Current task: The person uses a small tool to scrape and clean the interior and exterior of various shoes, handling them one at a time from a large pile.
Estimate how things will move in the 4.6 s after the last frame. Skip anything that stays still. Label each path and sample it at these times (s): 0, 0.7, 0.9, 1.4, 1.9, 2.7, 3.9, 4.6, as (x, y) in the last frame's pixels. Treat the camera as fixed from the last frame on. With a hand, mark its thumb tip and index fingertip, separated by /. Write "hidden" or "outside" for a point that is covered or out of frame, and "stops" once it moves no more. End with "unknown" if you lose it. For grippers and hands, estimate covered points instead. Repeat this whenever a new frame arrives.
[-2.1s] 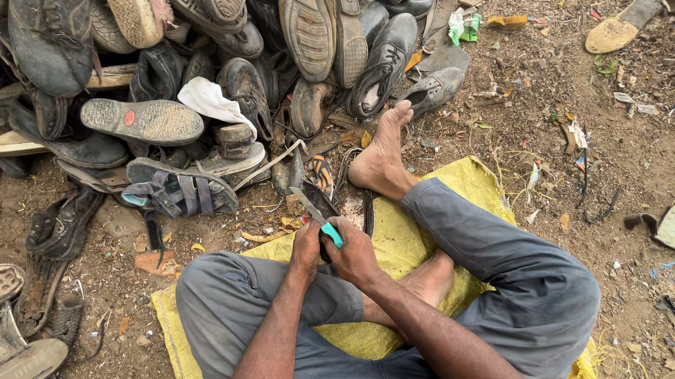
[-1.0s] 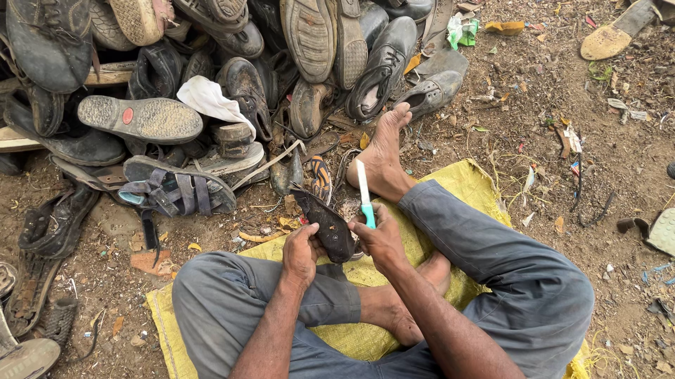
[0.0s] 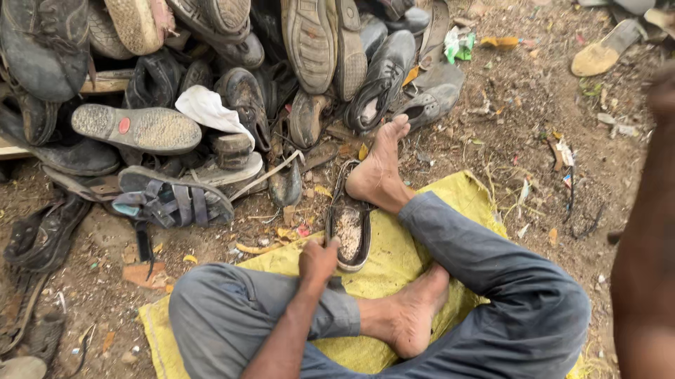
knife with teal handle: (370, 220) (391, 224) (377, 223) (372, 227) (375, 224) (381, 229) (340, 230) (345, 248)
white-rimmed shoe sole: (349, 219) (260, 251) hidden hidden hidden hidden hidden hidden
small dusty shoe with pale laces: (285, 179) (285, 179) (285, 179) (284, 166) (316, 203) (329, 208) (325, 214) (331, 208)
left hand: (335, 239)/(326, 243) (242, 270)/(251, 260) (229, 265)/(235, 252) (295, 179)/(286, 181) (344, 220)/(322, 215) (304, 217)/(299, 217) (328, 235)/(322, 237) (317, 225)/(311, 226)
right hand: (497, 128)/(504, 126) (396, 231)/(390, 239) (386, 228)/(380, 236) (377, 233)/(375, 240) (380, 230)/(377, 236) (388, 238)/(387, 240) (349, 252)/(350, 244) (351, 255)/(342, 252)

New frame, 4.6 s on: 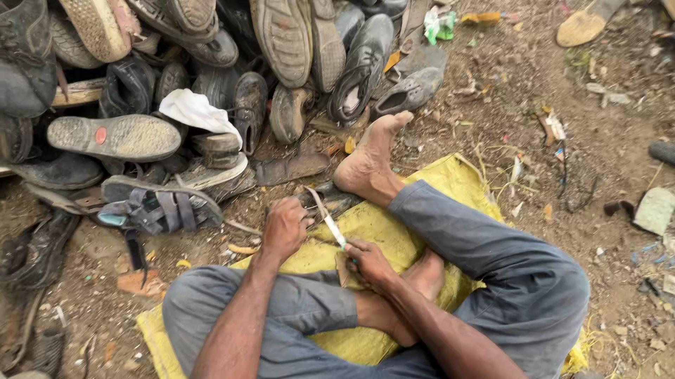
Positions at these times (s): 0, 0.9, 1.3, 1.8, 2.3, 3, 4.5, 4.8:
knife with teal handle: (341, 240) (325, 247) (324, 254) (302, 281) (392, 265) (374, 239) (364, 262) (362, 244)
small dusty shoe with pale laces: (322, 202) (322, 203) (323, 203) (331, 205) (347, 203) (363, 194) (370, 203) (374, 205)
left hand: (310, 220)/(305, 222) (313, 217)/(310, 218) (316, 217)/(311, 219) (317, 219)/(312, 219) (346, 222)/(336, 227) (369, 213)/(360, 218) (347, 196)/(355, 193) (352, 194)/(364, 193)
right hand: (347, 247)/(338, 245) (326, 248)/(328, 240) (324, 252)/(323, 241) (302, 284)/(301, 278) (393, 275)/(386, 264) (376, 246)/(374, 239) (359, 269)/(357, 265) (364, 248)/(363, 247)

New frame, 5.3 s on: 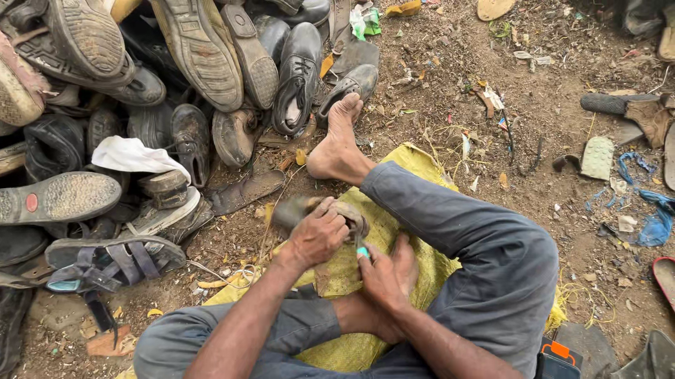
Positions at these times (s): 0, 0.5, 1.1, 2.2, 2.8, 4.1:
knife with teal handle: (361, 247) (335, 213) (328, 232) (310, 239) (319, 269) (320, 298)
small dusty shoe with pale laces: (319, 218) (289, 227) (287, 225) (295, 209) (294, 207) (302, 207)
left hand: (341, 237)/(341, 232) (319, 201)/(319, 206) (314, 197)/(312, 201) (284, 189)/(286, 188) (310, 236)/(282, 205) (316, 205)/(305, 210)
right hand: (359, 254)/(358, 246) (335, 219)/(334, 214) (331, 236)/(329, 231) (314, 251)/(312, 247) (321, 274)/(318, 269) (324, 311)/(320, 306)

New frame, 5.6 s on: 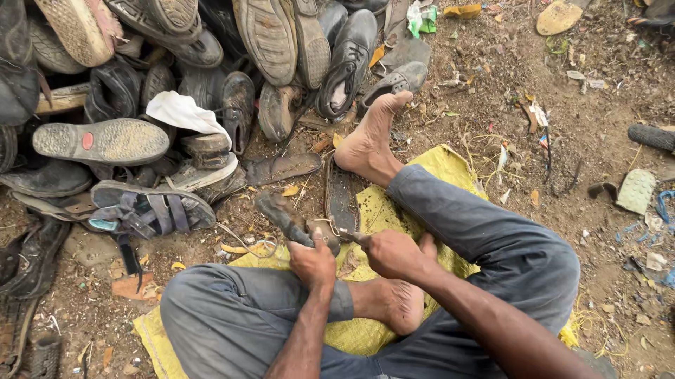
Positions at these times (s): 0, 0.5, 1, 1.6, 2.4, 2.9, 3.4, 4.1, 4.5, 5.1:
knife with teal handle: (362, 240) (367, 249) (343, 253) (333, 197) (373, 197) (398, 198) (313, 149) (334, 135) (305, 133) (303, 123)
small dusty shoe with pale laces: (295, 224) (276, 217) (308, 221) (291, 208) hidden hidden hidden hidden hidden hidden
dark stitched shoe sole: (342, 197) (342, 197) (342, 197) (342, 197) (345, 194) (297, 227) hidden hidden hidden hidden
black lace-up shoe: (348, 64) (348, 64) (348, 64) (348, 64) (348, 64) (348, 64) (348, 64) (348, 64) (343, 75) (340, 82)
flat brown leather piece: (283, 168) (283, 168) (283, 168) (283, 168) (283, 168) (283, 168) (269, 173) hidden hidden hidden
bent tan scrap strip: hidden hidden hidden hidden hidden hidden hidden (315, 119) (307, 125) (289, 137)
left hand: (316, 230)/(300, 238) (301, 230)/(283, 230) (318, 225)/(314, 228) (314, 230)/(303, 223) (349, 216)/(335, 217) (285, 239)/(296, 238) (171, 217)/(161, 207) (235, 189)/(228, 187) (235, 189)/(231, 191) (240, 190)/(236, 192)
right hand: (369, 247)/(355, 238) (373, 260)/(364, 249) (350, 262)/(342, 240) (329, 211)/(334, 213) (516, 125)/(518, 124) (388, 210)/(383, 209) (306, 162)/(318, 168) (362, 129)/(359, 122) (317, 140)/(319, 132) (310, 132)/(305, 116)

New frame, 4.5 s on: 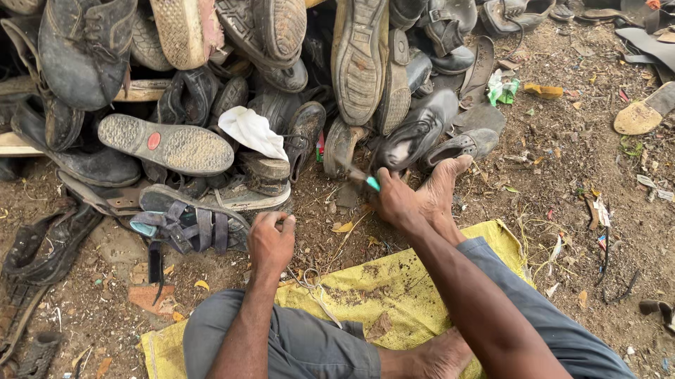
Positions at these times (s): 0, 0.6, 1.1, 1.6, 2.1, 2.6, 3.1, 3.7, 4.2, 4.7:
knife with teal handle: (368, 179) (372, 171) (358, 265) (350, 246) (380, 278) (413, 311) (392, 282) (383, 286) (369, 278) (356, 258)
black lace-up shoe: (416, 131) (413, 138) (360, 232) (360, 235) (363, 229) (365, 232) (368, 230) (368, 226) stops
bent tan scrap strip: (376, 175) (366, 188) (311, 271) stops
left hand: (291, 221)/(285, 220) (296, 223)/(289, 222) (299, 226)/(294, 226) (350, 299)/(319, 248) (363, 286)/(340, 242) (359, 269)/(358, 266) (351, 256)/(351, 259) (350, 258)/(350, 265) (351, 261)/(347, 263) (354, 260)/(347, 256)
right hand: (379, 189)/(383, 182) (377, 182)/(376, 164) (350, 284)/(345, 265) (346, 258)/(352, 257) (399, 184)/(403, 190) (415, 322)/(416, 338) (394, 293)/(399, 290) (387, 297)/(390, 297) (367, 296)/(372, 289) (355, 275)/(361, 273)

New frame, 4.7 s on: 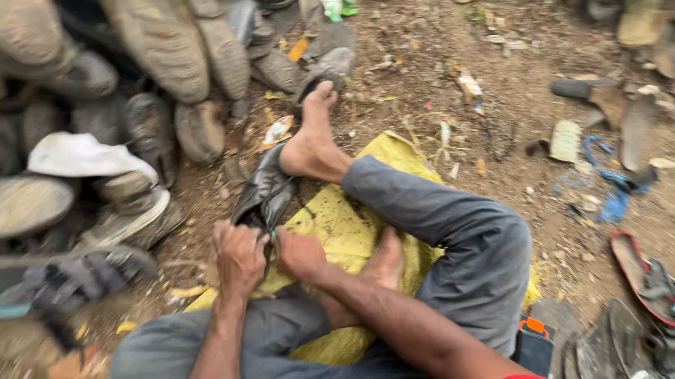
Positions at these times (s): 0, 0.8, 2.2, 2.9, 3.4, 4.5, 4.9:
knife with teal handle: (272, 232) (283, 263) (315, 288) (326, 238) (318, 241) (314, 227) (303, 213)
black lace-up shoe: (264, 196) (272, 197) (298, 203) (242, 252) (245, 241) (273, 227) (267, 235)
left hand: (265, 235)/(257, 235) (267, 236)/(263, 233) (307, 267)/(314, 251) (311, 227)/(305, 232) (305, 209)/(297, 219) (301, 225)/(289, 213) (287, 212)/(282, 209)
right hand: (277, 248)/(284, 243) (285, 272)/(288, 282) (311, 294)/(309, 305) (328, 244)/(327, 253) (315, 245)/(323, 259) (316, 229)/(317, 243) (300, 217)/(310, 231)

